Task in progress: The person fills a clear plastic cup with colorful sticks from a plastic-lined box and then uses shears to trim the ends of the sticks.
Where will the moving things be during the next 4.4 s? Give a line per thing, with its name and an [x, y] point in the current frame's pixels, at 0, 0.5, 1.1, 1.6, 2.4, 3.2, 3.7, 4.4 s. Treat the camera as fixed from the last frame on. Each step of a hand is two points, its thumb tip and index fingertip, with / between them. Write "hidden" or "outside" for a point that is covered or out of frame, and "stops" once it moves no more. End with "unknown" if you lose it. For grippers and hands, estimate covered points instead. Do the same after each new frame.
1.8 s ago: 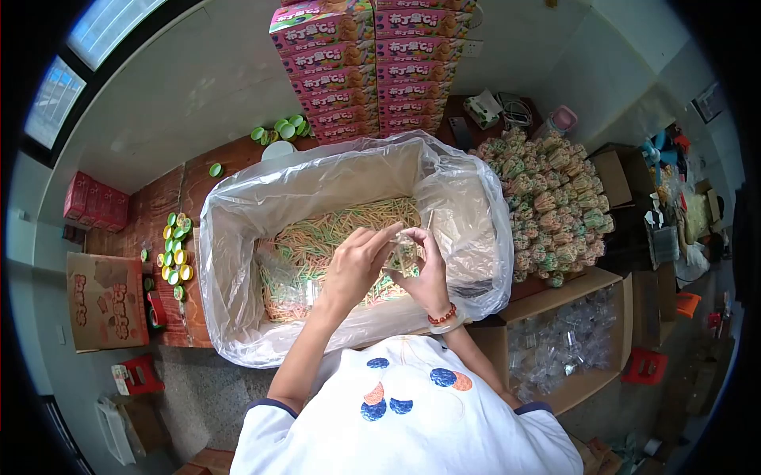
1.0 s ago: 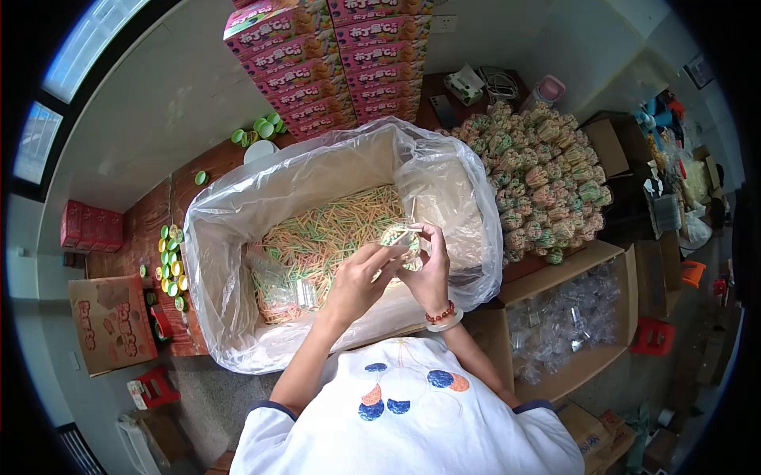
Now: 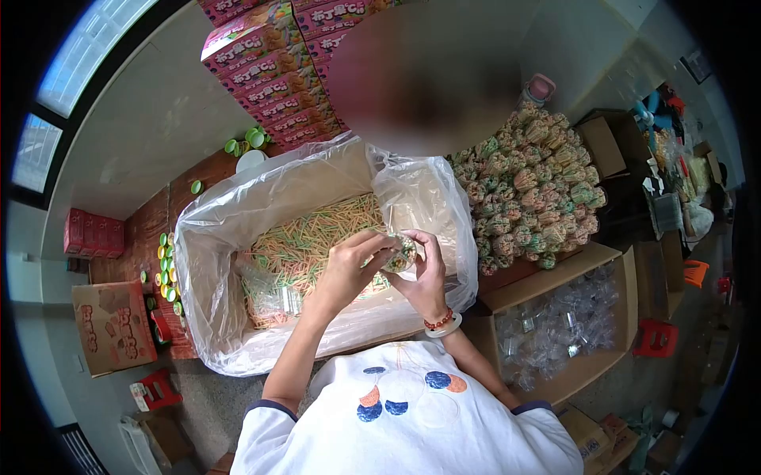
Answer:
clear plastic cup: [401, 254] [530, 190] hidden hidden hidden hidden hidden hidden
clear plastic cup: [284, 302] [284, 302] [307, 283] [326, 268] [383, 246] [328, 263] [329, 262] [328, 251]
bunch of colorful sticks: hidden hidden hidden hidden [309, 258] [276, 252] [285, 254] [308, 246]
left hand: [388, 258]/[395, 246] [410, 204]/[400, 171] [313, 296]/[282, 273] [301, 256]/[320, 252] [302, 267]/[297, 248] [301, 255]/[294, 242] [308, 259]/[290, 240] [293, 230]/[292, 225]
right hand: [383, 272]/[404, 232] [514, 201]/[538, 176] [550, 159]/[570, 157] [330, 284]/[311, 257] [366, 261]/[375, 229] [305, 287]/[306, 248] [302, 283]/[305, 242] [308, 271]/[308, 232]

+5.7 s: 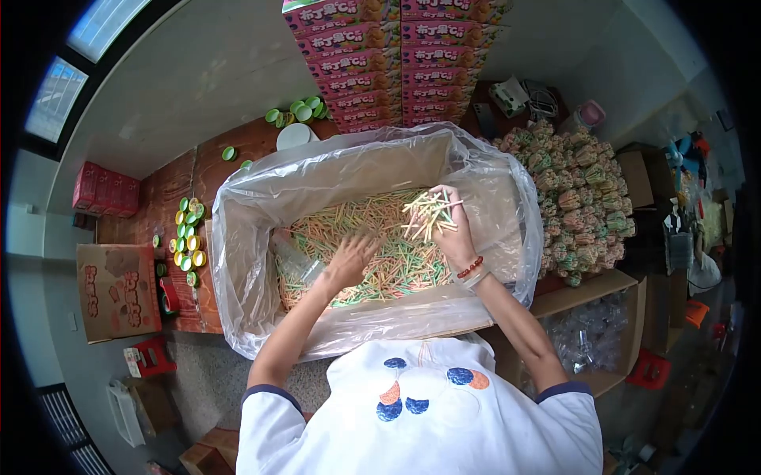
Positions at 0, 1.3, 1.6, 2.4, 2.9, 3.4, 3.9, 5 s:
clear plastic cup: [435, 218] [427, 241] [424, 249] [438, 242] [447, 242] [459, 257] [477, 252] hidden
bunch of colorful sticks: [430, 214] [427, 241] hidden hidden hidden hidden hidden hidden
bunch of colorful sticks: hidden [358, 206] [408, 223] [436, 239] [448, 238] [461, 251] [477, 252] hidden
left hand: [362, 267]/[383, 236] [385, 213]/[380, 197] [431, 230]/[419, 211] [446, 269]/[452, 212] [417, 242]/[430, 218] [465, 255]/[471, 235] [429, 241]/[435, 233] [316, 287]/[309, 261]
right hand: [419, 220]/[432, 194] [413, 260]/[423, 221] [405, 269]/[424, 225] [411, 247]/[449, 206] [425, 250]/[471, 208] [436, 269]/[477, 228] [461, 266]/[478, 230] [528, 198]/[545, 182]

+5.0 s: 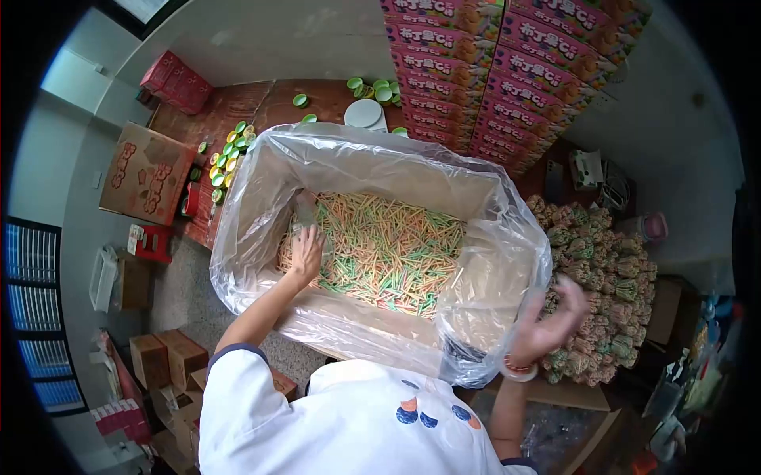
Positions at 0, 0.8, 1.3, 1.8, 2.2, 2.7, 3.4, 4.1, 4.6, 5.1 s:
clear plastic cup: hidden [440, 282] [419, 284] [422, 278] [423, 273] [423, 265] [437, 273] [410, 274] stops
bunch of colorful sticks: hidden hidden [381, 225] [385, 220] [411, 240] [423, 252] [445, 266] [413, 272] hidden hidden
bunch of colorful sticks: hidden hidden hidden hidden hidden hidden hidden [364, 215] [400, 256] [413, 264]
left hand: [315, 259]/[319, 233] [384, 231]/[407, 211] [377, 246]/[392, 235] [409, 242]/[410, 215] [434, 268]/[435, 239] [411, 249]/[435, 224] [410, 262]/[431, 252] [381, 230]/[397, 215] [417, 265]/[426, 241] [400, 232]/[433, 232]
right hand: [536, 289]/[562, 281] [429, 290]/[456, 275] [407, 290]/[428, 269] [398, 283]/[431, 259] [393, 274]/[432, 245] [396, 270]/[433, 235] [419, 280]/[452, 251] [389, 282]/[421, 250] [393, 275]/[425, 249] [388, 273]/[422, 249]

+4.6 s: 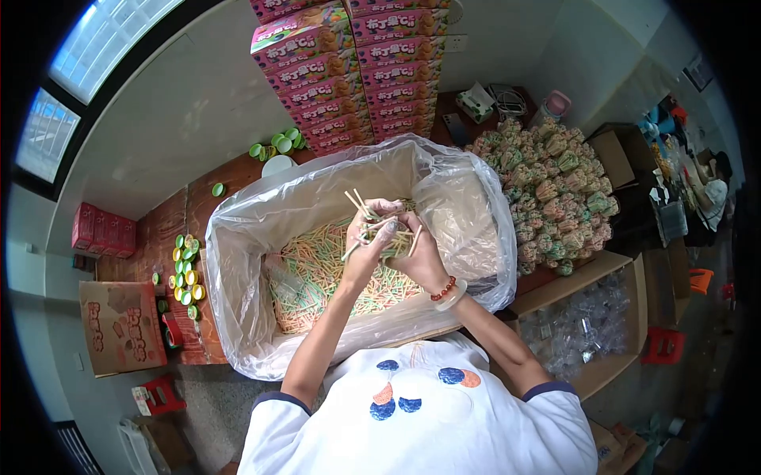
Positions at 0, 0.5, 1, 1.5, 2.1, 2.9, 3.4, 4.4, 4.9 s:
clear plastic cup: [398, 241] [393, 241] [404, 246] [408, 247] [412, 256] [450, 247] [514, 220] hidden hidden
clear plastic cup: [284, 284] [284, 284] [284, 284] [284, 284] [284, 284] [284, 284] hidden hidden [349, 272]
bunch of colorful sticks: [378, 228] [391, 230] [399, 236] [406, 241] [412, 253] [449, 244] [514, 220] hidden hidden
left hand: [394, 224]/[389, 206] [368, 201]/[390, 195] [380, 250]/[386, 233] [382, 242]/[387, 223] [388, 258]/[387, 223] [441, 268]/[450, 245] [347, 270]/[344, 249] [303, 295]/[280, 270] [304, 283]/[308, 267]
right hand: [382, 257]/[393, 220] [377, 257]/[390, 221] [384, 258]/[403, 220] [391, 261]/[412, 223] [400, 268]/[422, 235] [438, 259]/[458, 227] [505, 238]/[520, 200] [523, 209]/[543, 193] [338, 284]/[324, 249]

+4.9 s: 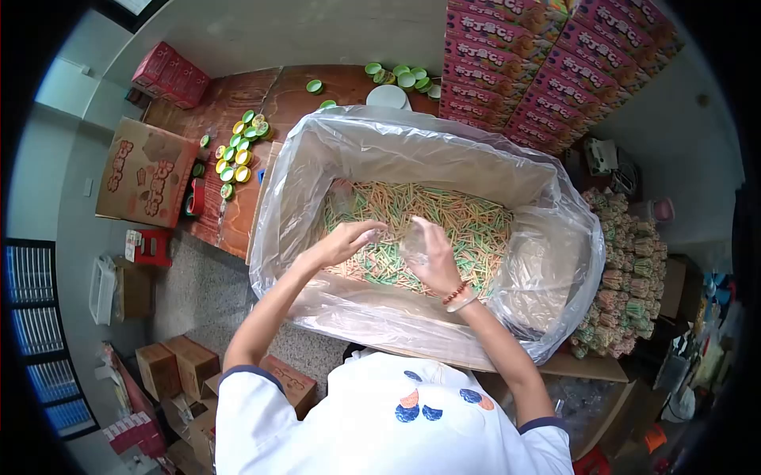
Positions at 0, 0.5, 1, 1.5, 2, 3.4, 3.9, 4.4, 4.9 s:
clear plastic cup: [414, 243] [464, 270] [452, 267] [433, 261] [480, 256] [464, 253] [475, 246] [477, 242] [476, 240]
bunch of colorful sticks: hidden hidden [377, 243] [426, 239] [481, 247] hidden hidden hidden hidden
bunch of colorful sticks: hidden hidden hidden hidden hidden [475, 227] [485, 236] [496, 248] [489, 247]
left hand: [373, 237]/[385, 222] [342, 259]/[371, 241] [375, 256]/[379, 236] [444, 257]/[443, 230] [410, 271]/[433, 232] [479, 253]/[488, 218] [498, 235]/[503, 212] [508, 293]/[531, 222] [500, 221]/[515, 204]
right hand: [407, 256]/[415, 217] [444, 269]/[470, 242] [435, 271]/[457, 241] [409, 267]/[437, 237] [465, 261]/[492, 234] [448, 262]/[484, 231] [458, 265]/[496, 230] [480, 247]/[512, 222] [470, 251]/[508, 227]

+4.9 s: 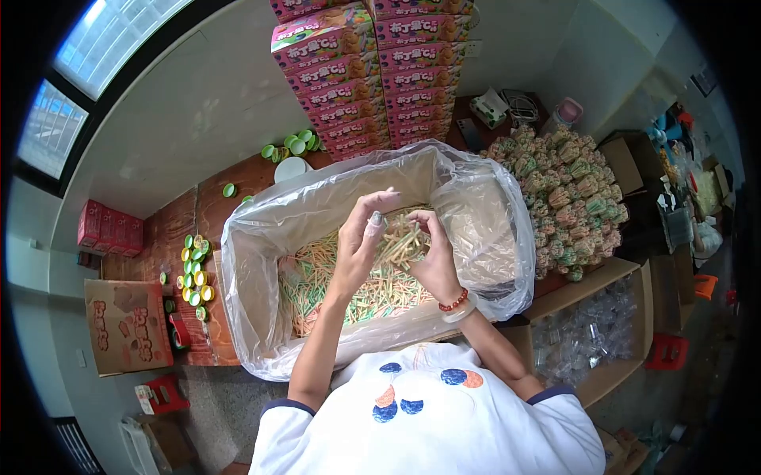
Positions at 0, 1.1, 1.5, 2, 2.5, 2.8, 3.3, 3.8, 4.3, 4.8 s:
clear plastic cup: [405, 243] [422, 244] [411, 254] [408, 261] [417, 250] [416, 254] [420, 250] [420, 259] [426, 265] [427, 277]
bunch of colorful sticks: [403, 241] [425, 237] [411, 253] hidden hidden hidden hidden hidden hidden hidden
bunch of colorful sticks: hidden hidden [346, 234] [400, 238] [418, 240] [417, 247] [419, 243] [421, 252] [426, 259] [428, 272]
left hand: [383, 216]/[392, 197] [377, 284]/[381, 261] [355, 237]/[363, 230] [411, 242]/[413, 224] [404, 239]/[403, 208] [400, 263]/[408, 247] [394, 254]/[398, 238] [411, 264]/[417, 253] [414, 275]/[423, 267] [420, 279]/[435, 253]
right hand: [391, 253]/[409, 217] [411, 255]/[421, 226] [402, 270]/[412, 236] [387, 270]/[408, 235] [393, 264]/[412, 236] [402, 262]/[419, 236] [402, 259]/[429, 224] [401, 268]/[429, 229] [404, 274]/[437, 239] [399, 287]/[439, 251]

